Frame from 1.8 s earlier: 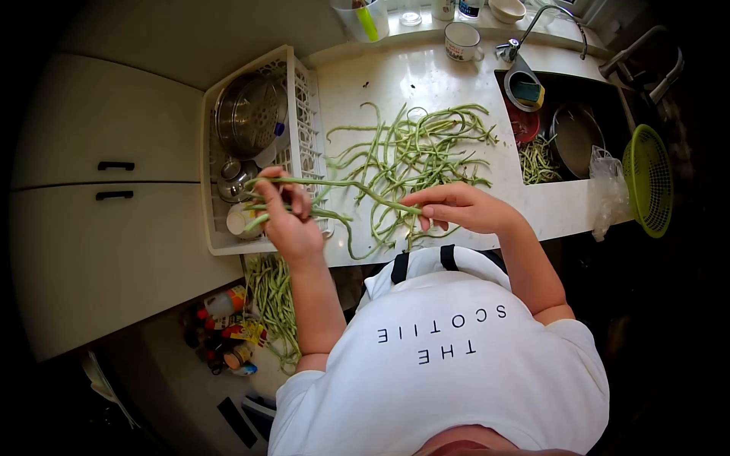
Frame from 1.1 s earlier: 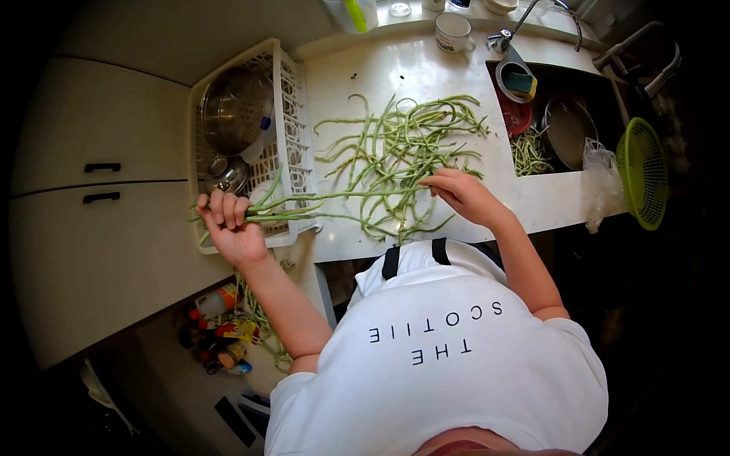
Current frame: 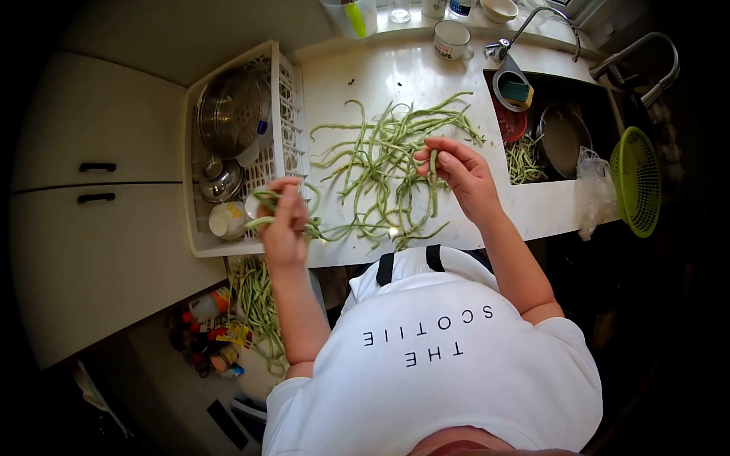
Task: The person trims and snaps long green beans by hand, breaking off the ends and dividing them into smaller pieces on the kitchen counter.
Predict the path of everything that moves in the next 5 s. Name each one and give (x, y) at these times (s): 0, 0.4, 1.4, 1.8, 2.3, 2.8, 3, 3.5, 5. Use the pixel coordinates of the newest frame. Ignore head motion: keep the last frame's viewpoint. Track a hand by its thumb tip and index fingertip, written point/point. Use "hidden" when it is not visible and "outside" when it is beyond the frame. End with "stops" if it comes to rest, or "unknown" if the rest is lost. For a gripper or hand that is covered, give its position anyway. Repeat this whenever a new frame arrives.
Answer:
bunch of long green beans: (291, 214) (349, 201) (324, 190) (325, 188) (317, 189) (385, 164) (399, 183) (342, 172) (304, 190)
long green bean: (433, 169) (381, 187) (368, 190) (372, 182) (346, 174) hidden hidden hidden hidden
left hand: (289, 188)/(294, 181) (386, 187)/(385, 170) (335, 171)/(345, 171) (324, 169)/(338, 168) (311, 168)/(326, 164) (412, 152)/(425, 142) (425, 176)/(430, 174) (355, 148)/(358, 133) (271, 157)/(287, 147)
right hand: (440, 158)/(428, 142) (398, 183)/(387, 184) (388, 201)/(375, 191) (393, 188)/(379, 192) (429, 167)/(412, 168) (423, 183)/(413, 174) (444, 158)/(428, 146) (400, 179)/(388, 178) (401, 193)/(394, 180)

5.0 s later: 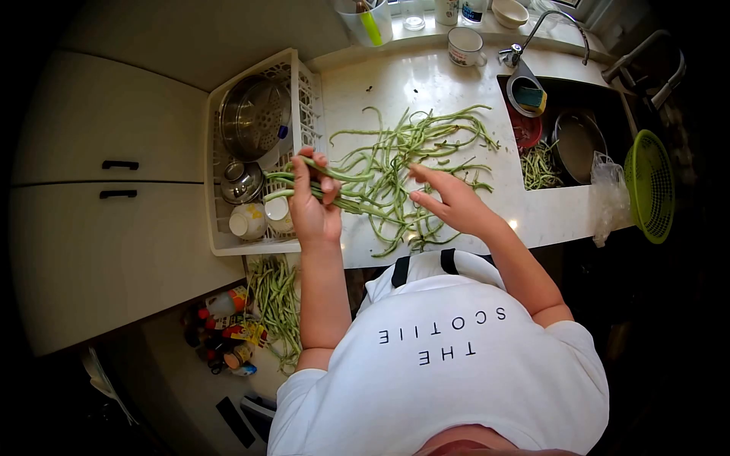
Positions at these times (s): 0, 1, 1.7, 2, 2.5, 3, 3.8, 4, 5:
bunch of long green beans: (322, 192) (350, 213) (328, 194) (326, 197) (338, 199) (319, 220) (387, 206) (376, 186) (346, 193)
short green bean piece: hidden (405, 182) (457, 172) (531, 154) hidden hidden hidden hidden hidden
long green bean: hidden hidden hidden hidden hidden hidden (419, 192) (404, 190) (402, 170)
left hand: (291, 159)/(306, 150) (369, 191)/(378, 185) (282, 167)/(288, 159) (286, 169)/(287, 162) (293, 166)/(303, 160) (270, 192)/(283, 189) (405, 185)/(414, 190) (402, 177)/(414, 176) (370, 184)/(384, 188)
right hand: (416, 196)/(409, 184) (408, 174)/(406, 180) (484, 153)/(471, 151) (525, 152)/(517, 136) (401, 205)/(394, 200) (498, 153)/(488, 163) (410, 231)/(417, 226) (394, 262)/(396, 252) (432, 172)/(427, 164)

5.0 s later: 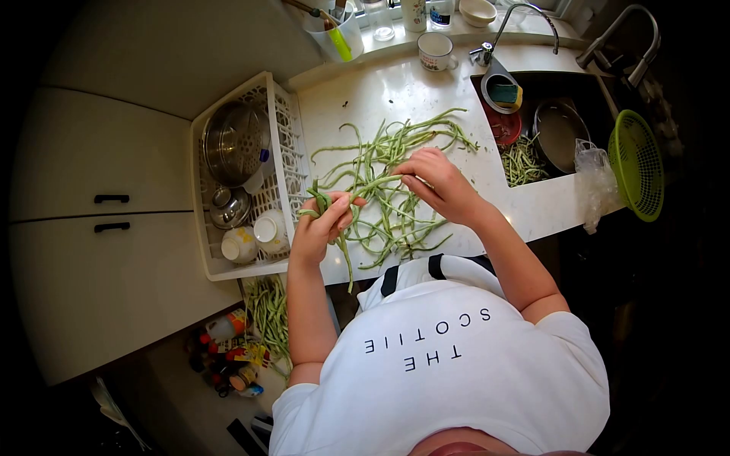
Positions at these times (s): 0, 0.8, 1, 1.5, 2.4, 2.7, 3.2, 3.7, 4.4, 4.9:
bunch of long green beans: (325, 211) (368, 206) (334, 196) (312, 198) (295, 209) (305, 208) (319, 211) (331, 203) (332, 213) (375, 210)
long green bean: (376, 184) (392, 185) (375, 189) (353, 186) (337, 185) (349, 196) hidden hidden hidden hidden
green bean piece: hidden (426, 208) (434, 195) (429, 198) (444, 198) (427, 184) (415, 177) (387, 179) (390, 185) (402, 194)
left hand: (347, 200)/(362, 202) (384, 187)/(384, 182) (356, 176)/(363, 171) (309, 167)/(320, 164) (264, 183)/(275, 173) (281, 186)/(296, 175) (326, 183)/(326, 174) (357, 184)/(358, 174) (357, 196)/(355, 187) (396, 199)/(394, 193)
right hand: (406, 181)/(400, 174) (404, 165)/(396, 174) (419, 151)/(410, 160) (389, 195)/(389, 208) (413, 199)/(397, 201) (404, 182)/(394, 173) (441, 131)/(407, 140) (405, 173)/(392, 173) (419, 180)/(416, 173) (404, 194)/(406, 192)

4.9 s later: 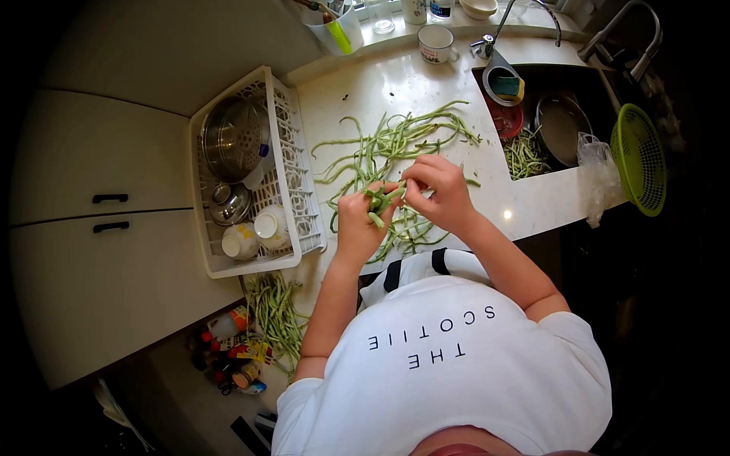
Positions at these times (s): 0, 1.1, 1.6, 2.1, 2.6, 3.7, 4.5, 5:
bunch of long green beans: (378, 204) (292, 219) (248, 295) (199, 407) (269, 327) (261, 335) (224, 347) (258, 343)
green bean piece: (405, 188) (501, 165) hidden hidden hidden hidden hidden hidden
left hand: (399, 193)/(397, 187) (240, 193)/(249, 182) (192, 281)/(196, 286) (193, 397)/(203, 389) (272, 298)/(246, 302) (251, 307)/(248, 311) (212, 341)/(212, 338) (257, 328)/(252, 327)
right hand: (407, 187)/(409, 185) (502, 156)/(490, 145) (458, 154)/(448, 128) (409, 162)/(395, 148) (390, 186)/(369, 176) (386, 202)/(373, 196) (397, 205)/(383, 201) (392, 213)/(380, 209)

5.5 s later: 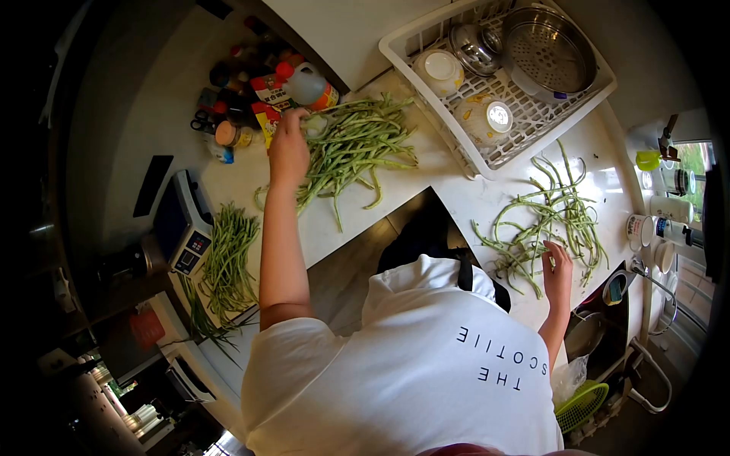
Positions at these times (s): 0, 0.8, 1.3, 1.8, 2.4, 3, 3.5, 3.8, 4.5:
bunch of long green beans: (306, 131) (317, 152) (288, 131) (287, 132) (231, 201) (199, 303) (184, 292) (215, 271) (217, 270)
left hand: (307, 129)/(302, 116) (332, 153)/(329, 139) (289, 129)/(290, 123) (284, 133)/(284, 123) (199, 173)/(212, 165) (159, 288)/(166, 290) (170, 282)/(164, 275) (219, 246)/(209, 236) (235, 261)/(211, 238)
right hand: (547, 256)/(547, 244) (544, 258)/(544, 247) (539, 258)/(538, 248) (519, 245)/(518, 236) (505, 270)/(500, 253) (434, 308)/(432, 299) (372, 310)/(373, 302) (352, 321)/(353, 315) (361, 320)/(363, 312)

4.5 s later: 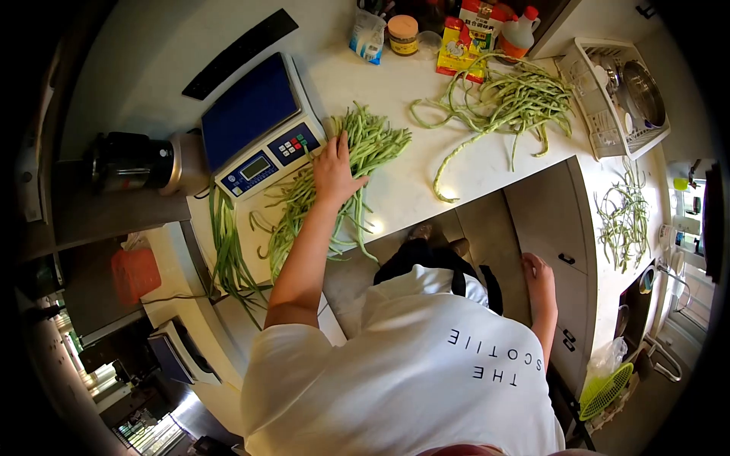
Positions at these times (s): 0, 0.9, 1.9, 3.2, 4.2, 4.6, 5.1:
long green bean: hidden hidden (667, 243) (654, 245) (669, 202) (665, 196) (670, 168)
left hand: (365, 177)/(343, 134) (442, 148)/(434, 114) (667, 236)/(663, 236) (658, 246)/(652, 242) (680, 146)/(681, 148) (678, 148)/(681, 149) (677, 133)/(679, 136)
right hand: (528, 263)/(527, 256) (596, 270)/(598, 256) (667, 245)/(674, 241) (653, 248)/(649, 248) (653, 249)/(650, 244) (644, 252)/(643, 252) (645, 260)/(641, 259)

